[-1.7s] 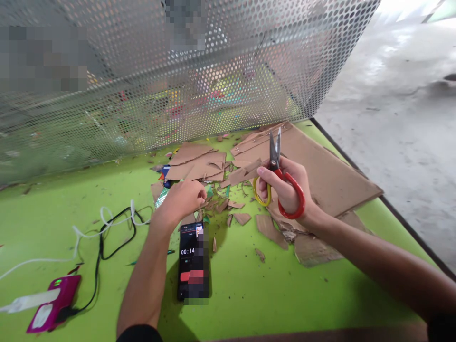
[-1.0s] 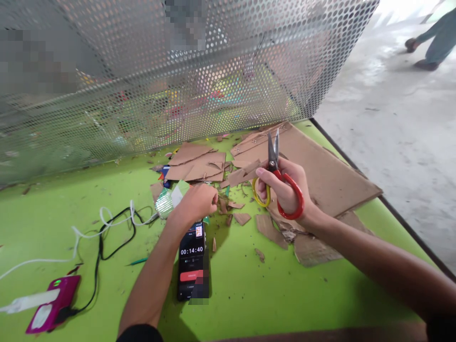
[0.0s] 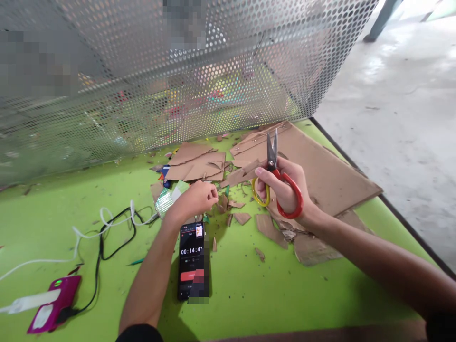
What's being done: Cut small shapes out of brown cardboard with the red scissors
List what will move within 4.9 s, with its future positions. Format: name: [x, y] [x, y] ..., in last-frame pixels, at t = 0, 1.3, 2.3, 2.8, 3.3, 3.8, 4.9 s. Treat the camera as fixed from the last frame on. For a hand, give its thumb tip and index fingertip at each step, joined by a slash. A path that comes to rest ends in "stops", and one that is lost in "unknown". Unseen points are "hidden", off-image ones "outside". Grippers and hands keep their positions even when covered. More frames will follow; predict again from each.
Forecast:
red and yellow scissors: [275, 179] [282, 173] [283, 171] [278, 172] [271, 182] stops
brown cardboard strip: [242, 174] [248, 167] [250, 165] [246, 168] [244, 176] stops
small cardboard scrap: [237, 204] [237, 204] [236, 201] [227, 180] [234, 181] stops
left hand: [216, 201]/[216, 204] [223, 212]/[224, 205] [231, 203]/[234, 199] [231, 183]/[228, 174] [237, 185]/[236, 177] [234, 183]/[237, 176] [231, 183]/[234, 176]
right hand: [253, 170]/[260, 175] [257, 163]/[267, 169] [258, 160]/[269, 168] [256, 163]/[265, 169] [248, 178]/[257, 178] [251, 174]/[255, 179] [252, 173]/[255, 178]

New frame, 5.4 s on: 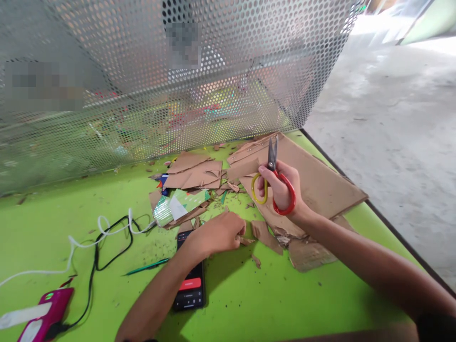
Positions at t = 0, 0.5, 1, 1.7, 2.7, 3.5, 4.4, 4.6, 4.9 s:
red and yellow scissors: [272, 178] [263, 191] [261, 193] [262, 193] [264, 193] [265, 193] [263, 190] stops
brown cardboard strip: [243, 169] [239, 182] [239, 185] [237, 187] [238, 188] [238, 188] [239, 185] [238, 185] [237, 189]
left hand: [236, 240]/[239, 243] [230, 191]/[230, 185] [232, 192]/[235, 185] [241, 191]/[239, 180] [241, 193]/[242, 183] [240, 190]/[243, 182] [236, 195]/[238, 183] [234, 197]/[238, 186] [231, 199]/[234, 189]
right hand: [256, 165]/[262, 174] [245, 180]/[250, 186] [244, 181]/[249, 190] [241, 188]/[248, 189] [243, 188]/[250, 189] [244, 187]/[250, 188] [242, 184]/[249, 187] [242, 186]/[249, 187] [241, 186]/[248, 191]

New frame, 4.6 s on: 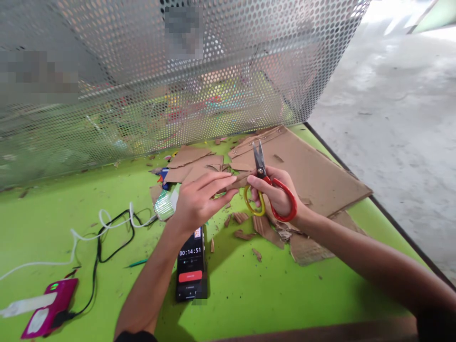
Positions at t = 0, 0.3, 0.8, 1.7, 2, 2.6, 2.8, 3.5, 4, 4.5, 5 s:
red and yellow scissors: [266, 184] [264, 186] [262, 189] [257, 193] [258, 195] [264, 182] [264, 181] [264, 182] [257, 193] stops
brown cardboard strip: [240, 180] [239, 183] [236, 187] [233, 194] [233, 193] [235, 181] [235, 180] [234, 181] [234, 189] [233, 191] [234, 193]
left hand: [236, 191]/[239, 180] [232, 193]/[236, 183] [233, 196]/[231, 189] [228, 202]/[228, 197] [228, 203]/[227, 199] [236, 253]/[240, 246] [239, 238]/[245, 225] [240, 239]/[242, 236] [225, 202]/[226, 195] [227, 197]/[227, 191] [227, 202]/[227, 194]
right hand: [244, 180]/[251, 182] [243, 181]/[250, 185] [241, 186]/[246, 188] [237, 191]/[245, 197] [237, 195]/[244, 198] [246, 176]/[252, 181] [246, 176]/[252, 180] [244, 178]/[251, 182] [242, 187]/[245, 193] [235, 192]/[243, 194] [239, 185]/[245, 197]

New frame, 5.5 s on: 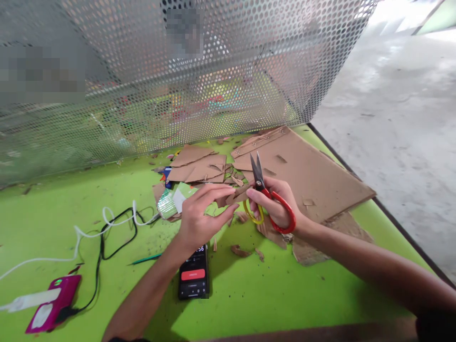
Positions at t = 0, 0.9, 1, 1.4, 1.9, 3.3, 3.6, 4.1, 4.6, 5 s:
left hand: [237, 205]/[235, 192] [238, 202]/[241, 191] [238, 202]/[240, 191] [239, 208]/[240, 195] [238, 206]/[239, 197] [233, 214]/[238, 213] [233, 213]/[238, 212] [233, 215]/[240, 214] [240, 208]/[232, 196] [245, 209]/[232, 205]
right hand: [243, 195]/[249, 193] [245, 196]/[251, 196] [244, 198]/[251, 197] [244, 199]/[252, 198] [244, 197]/[251, 199] [245, 194]/[249, 205] [245, 197]/[242, 200] [244, 202]/[246, 200] [243, 200]/[245, 198] [241, 203]/[243, 202]

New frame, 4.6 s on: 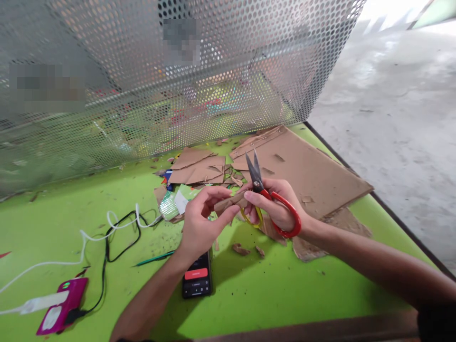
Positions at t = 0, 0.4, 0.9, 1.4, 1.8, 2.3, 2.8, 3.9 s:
brown cardboard strip: [239, 198] [237, 199] [237, 200] [240, 193] [240, 193] [240, 192] [238, 191] [244, 184]
small cardboard cutout: [226, 204] [227, 207] [227, 208] [236, 211] [236, 212] [237, 209] [236, 208] [232, 202]
left hand: [238, 206]/[231, 195] [243, 207]/[231, 204] [245, 209]/[230, 206] [240, 203]/[236, 207] [236, 200]/[247, 196] [237, 201]/[247, 194] [235, 201]/[239, 201] [240, 205]/[238, 203]
right hand: [240, 198]/[243, 197] [238, 202]/[241, 201] [238, 201]/[238, 202] [238, 205]/[233, 200] [239, 205]/[232, 201] [241, 205]/[233, 202] [239, 209]/[231, 198] [241, 200]/[234, 188]

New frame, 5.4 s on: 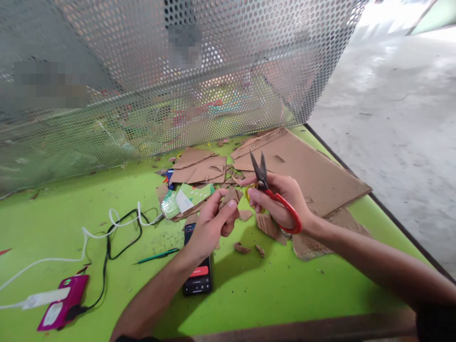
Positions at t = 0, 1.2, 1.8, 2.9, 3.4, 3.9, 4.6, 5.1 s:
red and yellow scissors: [269, 195] [252, 211] [251, 214] [282, 210] [271, 209] [278, 202] stops
brown cardboard strip: [246, 181] [246, 167] stops
small cardboard cutout: [230, 198] [219, 195] [223, 193] [248, 221] [248, 226] stops
left hand: [239, 200]/[232, 206] [227, 193]/[224, 195] [233, 191]/[225, 188] [250, 224]/[250, 222] [247, 231]/[249, 228] [246, 232]/[247, 228] [238, 232]/[242, 232] [238, 232]/[241, 231]
right hand: [244, 195]/[237, 185] [232, 208]/[244, 215] [232, 207]/[239, 213] [270, 201]/[274, 209] [273, 207]/[271, 203] [254, 230]/[254, 228] [254, 230]/[254, 231] [252, 231]/[252, 234]

